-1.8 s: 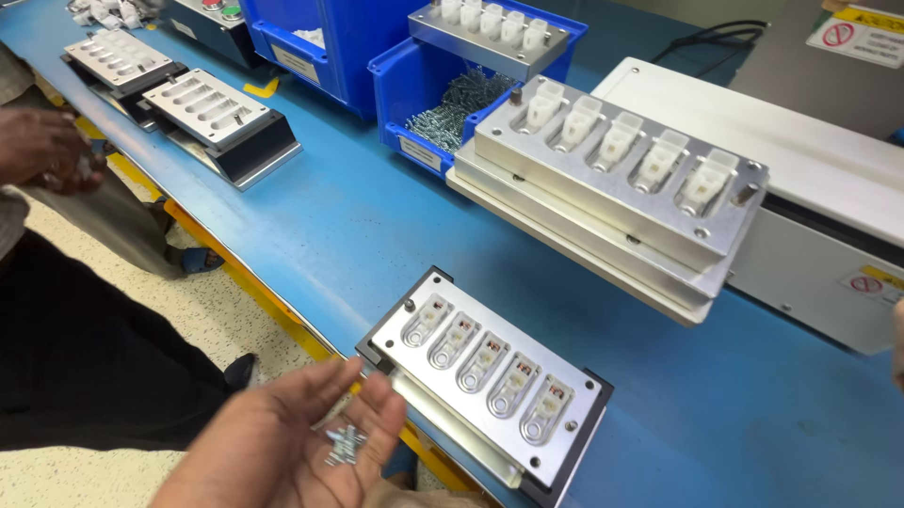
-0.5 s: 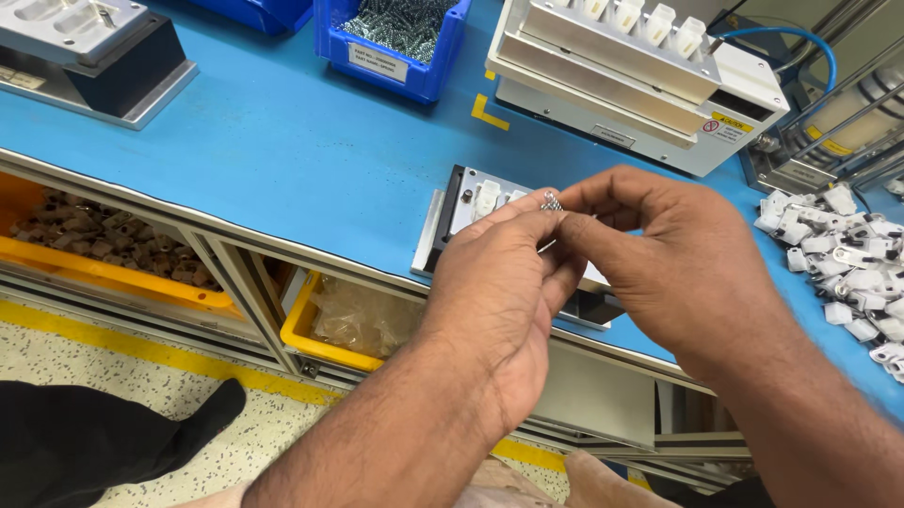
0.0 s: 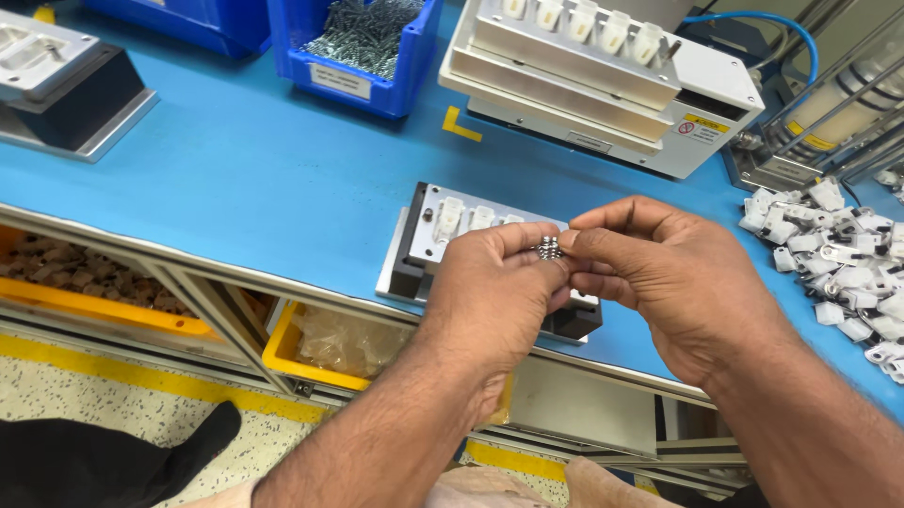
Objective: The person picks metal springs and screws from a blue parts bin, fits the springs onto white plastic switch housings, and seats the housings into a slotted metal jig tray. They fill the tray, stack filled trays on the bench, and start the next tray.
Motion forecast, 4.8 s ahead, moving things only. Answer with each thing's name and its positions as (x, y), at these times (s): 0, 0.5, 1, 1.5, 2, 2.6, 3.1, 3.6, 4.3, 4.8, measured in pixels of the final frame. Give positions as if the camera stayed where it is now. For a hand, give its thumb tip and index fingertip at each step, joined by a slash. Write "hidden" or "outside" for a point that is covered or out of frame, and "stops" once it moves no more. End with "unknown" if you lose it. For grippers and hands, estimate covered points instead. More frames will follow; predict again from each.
bunch of metal springs: (548, 248) (566, 242) (531, 240) (543, 229) (520, 215) (497, 229) (517, 233) (475, 227) (502, 214) hidden
left hand: (562, 268)/(562, 238) (574, 255)/(575, 241) (541, 250)/(534, 250) (550, 245)/(546, 236) (521, 237)/(524, 235) (509, 240)/(504, 242) (522, 242)/(519, 240) (484, 241)/(480, 244) (492, 239)/(477, 239) (412, 202)/(407, 209)
right hand: (580, 234)/(577, 235) (602, 242)/(608, 244) (583, 246)/(588, 238) (583, 239)/(577, 224) (585, 235)/(587, 236) (558, 244)/(554, 236) (556, 225)/(551, 218) (527, 234)/(529, 219) (516, 208)/(520, 203) (516, 242)/(504, 224)

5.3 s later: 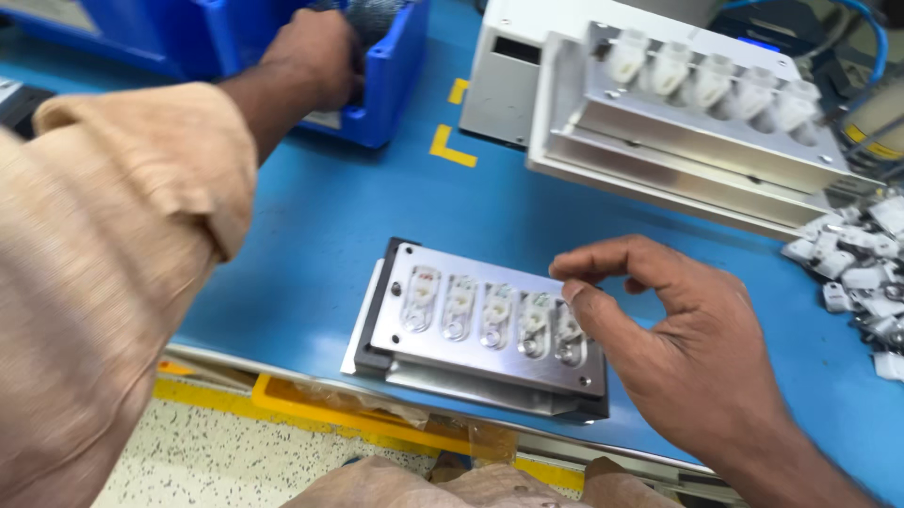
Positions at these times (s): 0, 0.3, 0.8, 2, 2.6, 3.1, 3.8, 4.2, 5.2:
five-slot metal jig tray: (494, 319) (494, 319) (494, 319) (494, 319) (494, 319) (494, 319) (503, 312) (471, 341) outside
single metal spring: hidden hidden hidden (524, 142) (469, 274) (468, 279) hidden hidden hidden
left hand: (360, 86)/(358, 69) (326, 78)/(315, 65) (317, 57)/(306, 53) (449, 138)/(459, 165) (346, 56)/(350, 58) (264, 175)/(277, 181) (305, 219)/(314, 226) unknown
right hand: (578, 295)/(566, 274) (587, 292)/(576, 280) (421, 38)/(416, 60) (554, 167)/(561, 142) (493, 283)/(485, 264) (481, 294)/(484, 272) (519, 382)/(527, 254) (485, 414)/(483, 251) outside

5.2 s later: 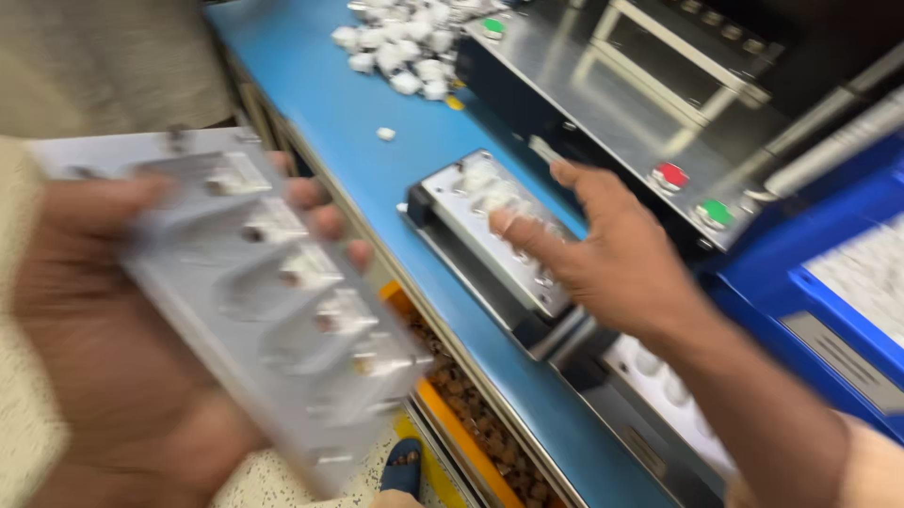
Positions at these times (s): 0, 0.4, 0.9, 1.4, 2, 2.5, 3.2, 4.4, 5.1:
five-slot metal jig tray: (506, 226) (631, 305) hidden hidden hidden hidden hidden hidden hidden
five-slot metal jig tray: (261, 289) outside outside outside outside outside stops
left hand: (160, 192)/(276, 172) outside outside outside outside unknown
right hand: (502, 251)/(561, 181) outside outside outside outside outside outside outside outside

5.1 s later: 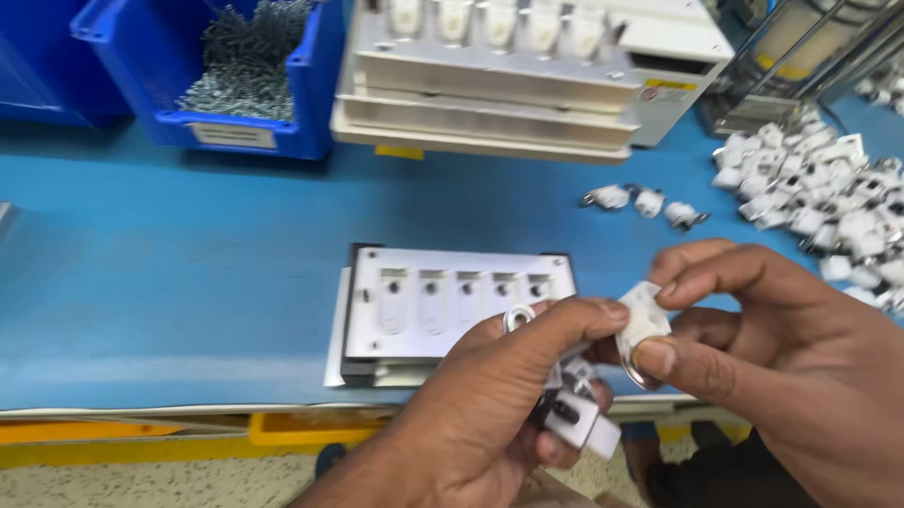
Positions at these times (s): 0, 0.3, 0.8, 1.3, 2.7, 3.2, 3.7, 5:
handful of white switch housings: (572, 402) (497, 379) (526, 349) (508, 357) (464, 296) (377, 305) (428, 361) (469, 382)
white plastic switch housing: (643, 322) (587, 279) hidden hidden (551, 300) hidden hidden hidden
white plastic switch housing: hidden hidden hidden hidden (540, 231) (500, 269) hidden hidden
white plastic switch housing: hidden hidden hidden hidden hidden hidden (473, 334) (443, 288)
left hand: (615, 302)/(613, 331) (508, 293)/(519, 316) (528, 256)/(552, 278) (519, 267)/(542, 292) (463, 252)/(474, 262) (381, 266)/(389, 264) (447, 366)/(419, 254) (452, 327)/(418, 295)
right hand: (664, 339)/(669, 291) (594, 310)/(601, 261) (550, 308)/(545, 264) (557, 270)/(564, 254) (540, 258)/(539, 212) (500, 290)/(512, 253) (498, 322)/(470, 283) (440, 373)/(438, 316)

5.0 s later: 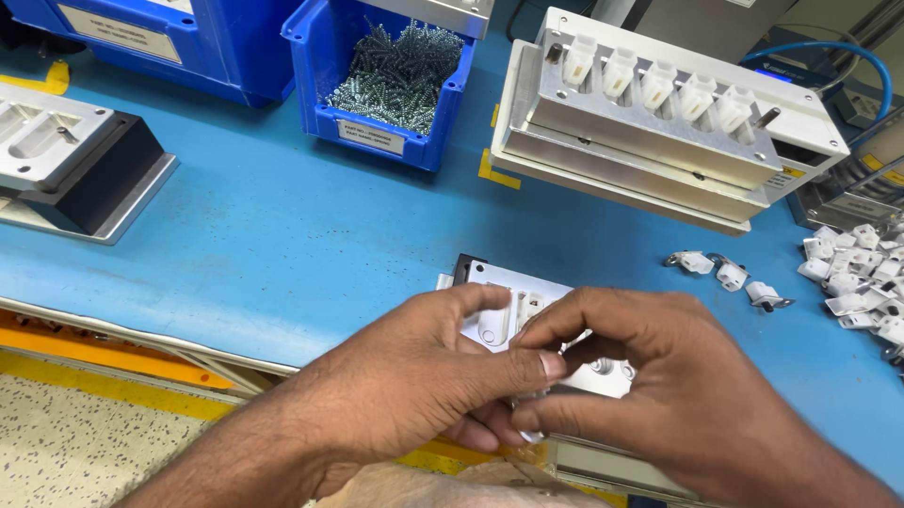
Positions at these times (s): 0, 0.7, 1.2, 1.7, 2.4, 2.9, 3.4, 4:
five-slot metal jig tray: (551, 327) (557, 336) (734, 382) outside (650, 111) (668, 108) stops
five-slot metal jig tray: (654, 106) (656, 106) (692, 40) (552, 361) (574, 358) (550, 352) (563, 335) (563, 335)
handful of white switch housings: (531, 409) (489, 308) hidden hidden hidden hidden hidden hidden
white plastic switch housing: hidden hidden (848, 419) (802, 294) (735, 110) (749, 113) stops
white plastic switch housing: hidden (595, 336) (780, 394) (749, 285) (697, 102) (711, 102) stops
white plastic switch housing: hidden (561, 324) (738, 374) (709, 269) (659, 90) (673, 90) stops
white plastic switch housing: (531, 310) (531, 310) (711, 353) (676, 246) (620, 78) (635, 78) stops
left hand: (541, 353)/(493, 314) (562, 110)/(529, 72) (673, 149)/(635, 19) (519, 410)/(534, 287) (547, 403)/(558, 317) (528, 430)/(543, 301) (481, 310)/(468, 242) (395, 133)/(383, 74)
right hand: (523, 393)/(526, 339) (554, 405)/(567, 267) (703, 466)/(731, 326) (835, 205)/outside (647, 185)/(668, 84) (722, 170)/(745, 116) unknown

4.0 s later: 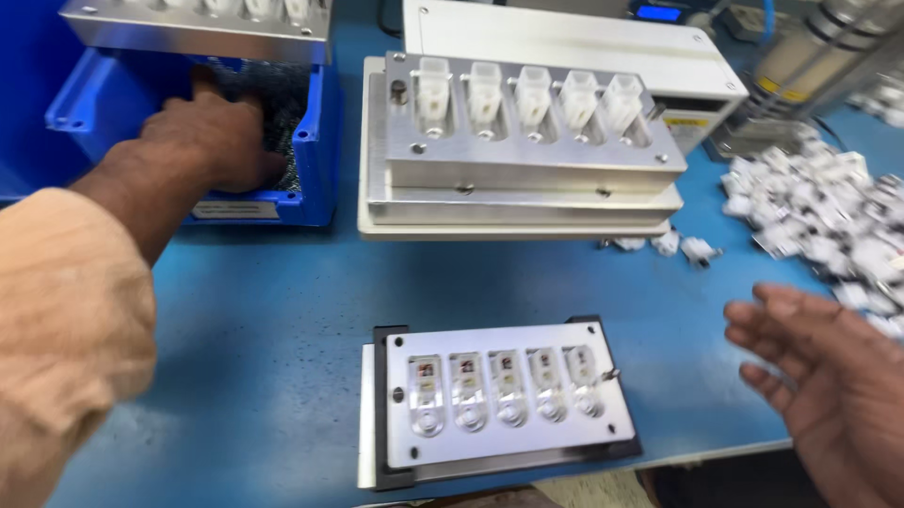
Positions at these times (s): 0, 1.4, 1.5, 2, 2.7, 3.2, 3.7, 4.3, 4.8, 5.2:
bunch of metal springs: hidden (271, 176) (306, 220) (480, 345) (552, 323) (561, 316) (615, 304) (485, 287) (534, 296) (574, 319)
single metal spring: hidden hidden hidden hidden hidden hidden (595, 358) (584, 327) hidden hidden
left hand: (283, 167)/(249, 103) (258, 124)/(273, 90) (297, 173)/(309, 120) (485, 238)/(494, 245) (578, 349)/(580, 374) (573, 322)/(574, 340) (624, 320)/(611, 349) (489, 282)/(501, 321) (524, 315)/(537, 336) (580, 345)/(576, 343)
right hand: (784, 314)/(763, 303) (535, 214)/(506, 209) (470, 175)/(451, 180) (607, 269)/(583, 239) (593, 344)/(583, 350) (608, 363)/(594, 339) (630, 348)/(598, 351) (610, 332)/(605, 310) (581, 360)/(574, 333) (620, 306)/(596, 302)

